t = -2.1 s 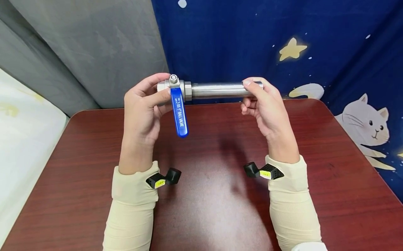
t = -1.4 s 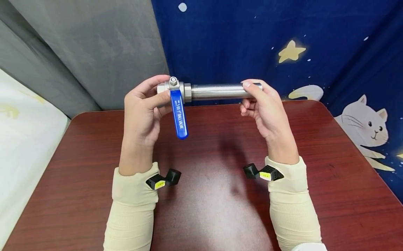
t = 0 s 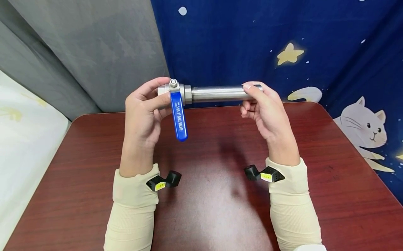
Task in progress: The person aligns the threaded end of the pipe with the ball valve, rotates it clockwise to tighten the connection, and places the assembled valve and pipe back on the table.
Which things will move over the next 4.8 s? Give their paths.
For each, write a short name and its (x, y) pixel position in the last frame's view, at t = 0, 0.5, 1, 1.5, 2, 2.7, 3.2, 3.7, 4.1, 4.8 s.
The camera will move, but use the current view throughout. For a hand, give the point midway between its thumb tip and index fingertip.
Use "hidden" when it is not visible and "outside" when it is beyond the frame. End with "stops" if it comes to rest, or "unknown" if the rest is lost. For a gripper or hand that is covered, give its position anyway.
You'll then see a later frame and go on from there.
steel ball valve with blue handle: (175, 96) (175, 95) (173, 94) (177, 96) (175, 95) (171, 93) (172, 94) (169, 94) (166, 93) (166, 93)
left hand: (168, 85) (168, 85) (165, 84) (169, 86) (169, 84) (165, 83) (165, 82) (163, 83) (160, 81) (160, 81)

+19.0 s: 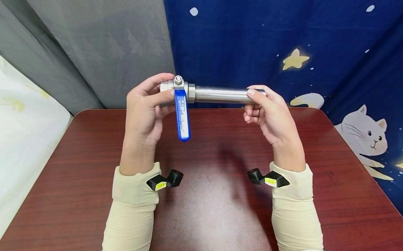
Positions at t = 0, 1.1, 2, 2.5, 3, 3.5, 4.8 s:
right hand: (244, 91) (249, 93) (251, 92) (250, 90) (251, 88) (254, 93) (253, 92)

